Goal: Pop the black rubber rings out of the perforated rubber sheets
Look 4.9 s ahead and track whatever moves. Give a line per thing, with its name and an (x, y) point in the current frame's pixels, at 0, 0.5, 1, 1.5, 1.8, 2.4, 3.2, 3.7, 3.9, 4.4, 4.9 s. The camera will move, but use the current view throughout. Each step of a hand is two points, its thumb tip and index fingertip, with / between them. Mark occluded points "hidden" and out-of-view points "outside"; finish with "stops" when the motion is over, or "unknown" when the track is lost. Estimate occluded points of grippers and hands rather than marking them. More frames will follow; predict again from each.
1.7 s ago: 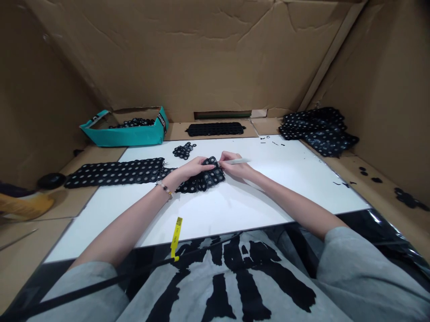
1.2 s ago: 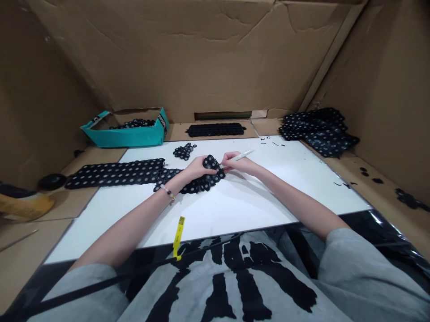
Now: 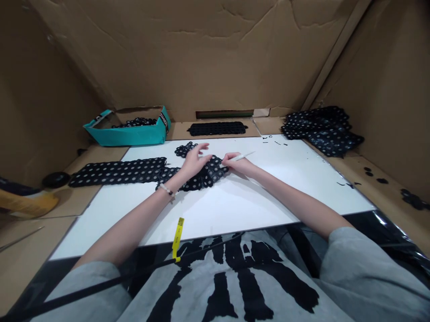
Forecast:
black perforated rubber sheet: (200, 179) (198, 168) (197, 166) (197, 164) (197, 165) (197, 165) (197, 166) (199, 166) stops
white pen-shaped tool: (239, 157) (248, 149) (247, 152) (240, 159) (244, 154) (246, 153) (239, 161) (244, 154) (244, 154) (242, 158) (244, 156)
left hand: (213, 155)/(212, 147) (236, 174)/(238, 169) (219, 157)/(218, 161) (220, 160)/(220, 165) (220, 158)/(219, 164) (216, 157)/(215, 163) (218, 160)/(214, 169) (218, 159)/(217, 164) (213, 160)/(215, 163) (215, 158)/(211, 169) (212, 157)/(214, 163)
right hand: (221, 163)/(226, 163) (228, 147)/(233, 150) (226, 154)/(230, 156) (225, 158)/(227, 162) (227, 155)/(231, 156) (226, 155)/(229, 157) (224, 160)/(227, 163) (225, 155)/(226, 157) (226, 155)/(227, 158) (223, 160)/(225, 163) (225, 156)/(227, 159)

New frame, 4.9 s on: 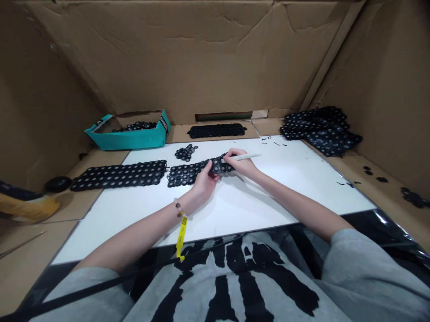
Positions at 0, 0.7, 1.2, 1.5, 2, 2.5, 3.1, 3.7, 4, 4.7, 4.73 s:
black perforated rubber sheet: (201, 167) (204, 166) (205, 166) (206, 164) (208, 164) (211, 161) (213, 161) stops
white pen-shaped tool: (243, 157) (251, 148) (242, 158) (240, 161) (240, 160) (243, 156) (243, 155) (241, 157) (249, 148) (244, 155) (245, 155)
right hand: (225, 159)/(227, 161) (232, 146)/(235, 148) (224, 162)/(222, 161) (224, 164)/(220, 163) (226, 164)/(223, 165) (226, 159)/(224, 160) (224, 160)/(224, 162) (227, 161)/(227, 164) (231, 155)/(229, 157) (227, 159)/(226, 160) (227, 159)/(226, 160)

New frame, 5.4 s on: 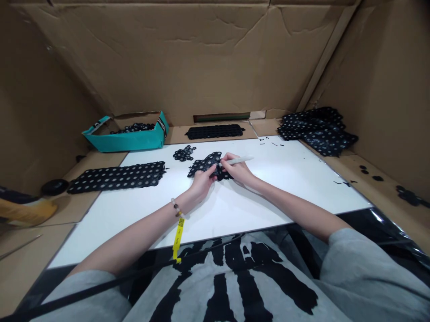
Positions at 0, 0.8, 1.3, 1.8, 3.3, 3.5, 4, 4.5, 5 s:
white pen-shaped tool: (238, 161) (241, 158) (237, 160) (242, 153) (237, 165) (234, 166) (245, 158) (242, 162) (237, 168)

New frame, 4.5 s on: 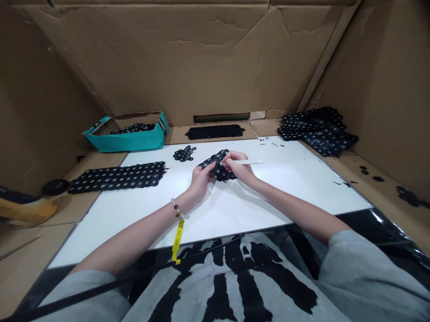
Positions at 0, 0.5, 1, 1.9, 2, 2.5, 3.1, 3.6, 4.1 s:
white pen-shaped tool: (243, 162) (237, 168) (238, 164) (240, 162) (237, 164) (242, 160) (241, 161) (236, 166) (246, 154)

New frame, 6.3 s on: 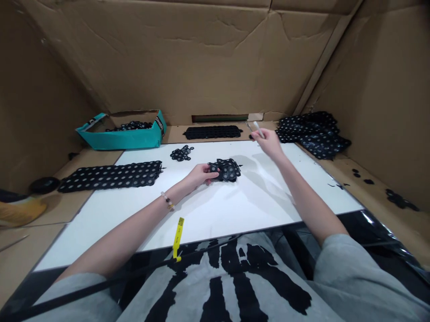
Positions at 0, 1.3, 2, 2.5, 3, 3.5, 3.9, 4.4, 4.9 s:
black perforated rubber sheet: (225, 170) (218, 172) (215, 168) (217, 170) (216, 169) (215, 166) stops
white pen-shaped tool: (258, 130) (236, 161) (233, 165) (236, 162) (236, 161) (229, 168) (234, 163) (236, 161) (231, 165)
small black rubber scrap: (251, 137) (334, 169) stops
left hand: (219, 176)/(218, 174) (212, 170)/(211, 173) (213, 173)/(212, 172) (213, 174)/(210, 168) (212, 172)/(210, 167) (212, 173)/(210, 167) (217, 177)/(211, 177) stops
right hand: (253, 136)/(253, 142) (218, 165)/(219, 166) (216, 168)/(217, 170) (218, 167)/(220, 168) (218, 169)/(220, 169) (216, 171)/(217, 173) (215, 166)/(219, 169) (219, 168)/(221, 169) (217, 170)/(218, 171)

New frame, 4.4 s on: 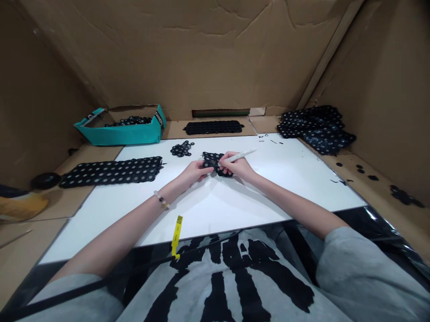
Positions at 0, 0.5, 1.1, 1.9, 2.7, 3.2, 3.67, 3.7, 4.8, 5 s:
white pen-shaped tool: (238, 157) (233, 161) (233, 173) (233, 172) (232, 171) (230, 173) (226, 184) (226, 184) (230, 177) (234, 170)
right hand: (220, 163)/(222, 164) (218, 165)/(219, 167) (217, 167)/(221, 164) (216, 168)/(222, 163) (216, 169)/(224, 160) (216, 170)/(222, 164) (218, 174)/(218, 172) (219, 174)/(218, 173) (215, 169)/(222, 166) (215, 165)/(224, 161)

